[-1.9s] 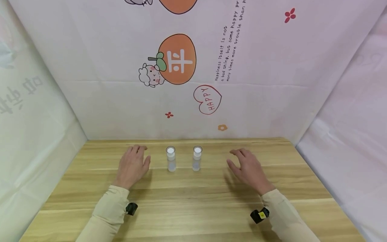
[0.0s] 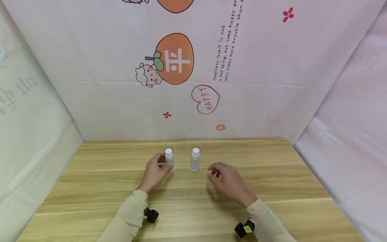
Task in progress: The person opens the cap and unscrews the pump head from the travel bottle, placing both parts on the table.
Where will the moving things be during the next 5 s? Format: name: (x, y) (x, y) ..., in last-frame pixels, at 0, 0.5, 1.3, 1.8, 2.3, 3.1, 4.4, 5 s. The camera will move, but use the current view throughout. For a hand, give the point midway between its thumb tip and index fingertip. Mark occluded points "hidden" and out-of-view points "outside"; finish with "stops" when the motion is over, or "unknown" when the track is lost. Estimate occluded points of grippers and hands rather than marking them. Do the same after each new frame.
small clear travel bottle: (170, 163) (171, 164) (177, 171) (181, 172) stops
clear plastic cap: (169, 153) (173, 154) (192, 169) (196, 171) stops
white pump head: (169, 155) (173, 156) (189, 169) (193, 172) stops
left hand: (174, 161) (177, 161) (186, 171) (190, 173) stops
right hand: (212, 173) (207, 173) (198, 171) stops

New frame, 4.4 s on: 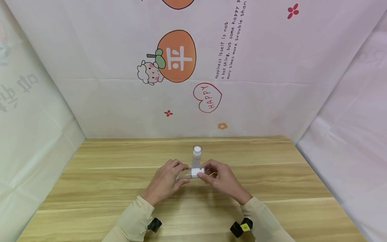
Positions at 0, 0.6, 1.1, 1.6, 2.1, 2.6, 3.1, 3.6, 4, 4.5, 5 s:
clear plastic cap: (200, 172) (199, 171) (201, 171) (203, 171) (208, 169) (213, 168) (227, 166) (240, 164) (246, 166) stops
right hand: (203, 172) (201, 171) (203, 171) (204, 171) (207, 170) (209, 169) (221, 165) (236, 163) (243, 165) (247, 163) (245, 159)

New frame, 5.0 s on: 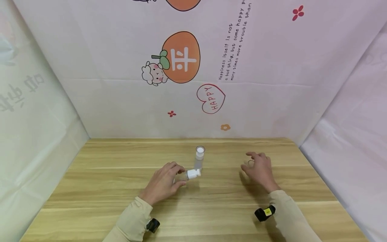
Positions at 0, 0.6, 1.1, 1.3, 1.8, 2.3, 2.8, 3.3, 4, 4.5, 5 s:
white pump head: (193, 173) (196, 174) (196, 173) (197, 173) (198, 174) (198, 174) (198, 174) (199, 173) stops
right hand: (248, 160) (228, 166) (213, 172) (210, 173) (205, 174) (201, 174) stops

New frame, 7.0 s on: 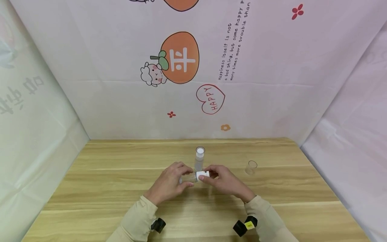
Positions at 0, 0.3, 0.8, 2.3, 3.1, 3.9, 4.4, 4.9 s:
small clear travel bottle: (189, 177) (189, 178) (189, 178) (190, 180) (190, 180) (181, 175) (179, 172) (175, 169)
white pump head: (203, 175) (203, 175) (202, 175) (205, 176) (209, 174) (215, 168) (212, 167) (211, 167)
left hand: (197, 179) (197, 179) (197, 179) (199, 181) (198, 181) (189, 176) (186, 172) (183, 169)
right hand: (203, 175) (203, 176) (203, 177) (205, 178) (209, 177) (216, 168) (213, 167) (212, 167)

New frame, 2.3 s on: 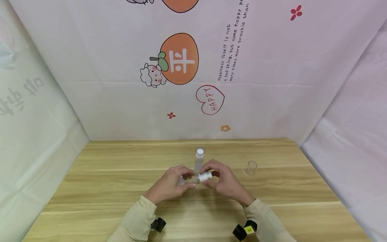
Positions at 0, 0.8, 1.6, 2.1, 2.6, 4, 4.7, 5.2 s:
small clear travel bottle: (190, 180) (189, 180) (181, 176) (178, 173) (175, 170) (152, 165) (144, 166) (141, 166)
white pump head: (205, 176) (209, 175) (215, 169) (212, 167) stops
left hand: (199, 181) (198, 182) (189, 176) (185, 173) (182, 169) (156, 163) (147, 164) (144, 164)
right hand: (204, 179) (209, 177) (216, 168) (213, 168) (212, 168) (216, 167) (218, 169) (219, 170)

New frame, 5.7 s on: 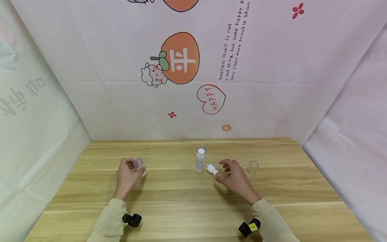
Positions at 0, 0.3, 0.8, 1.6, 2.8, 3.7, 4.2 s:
left hand: (143, 164) (142, 164) (142, 160) (156, 152) (198, 161) (204, 160) (202, 159)

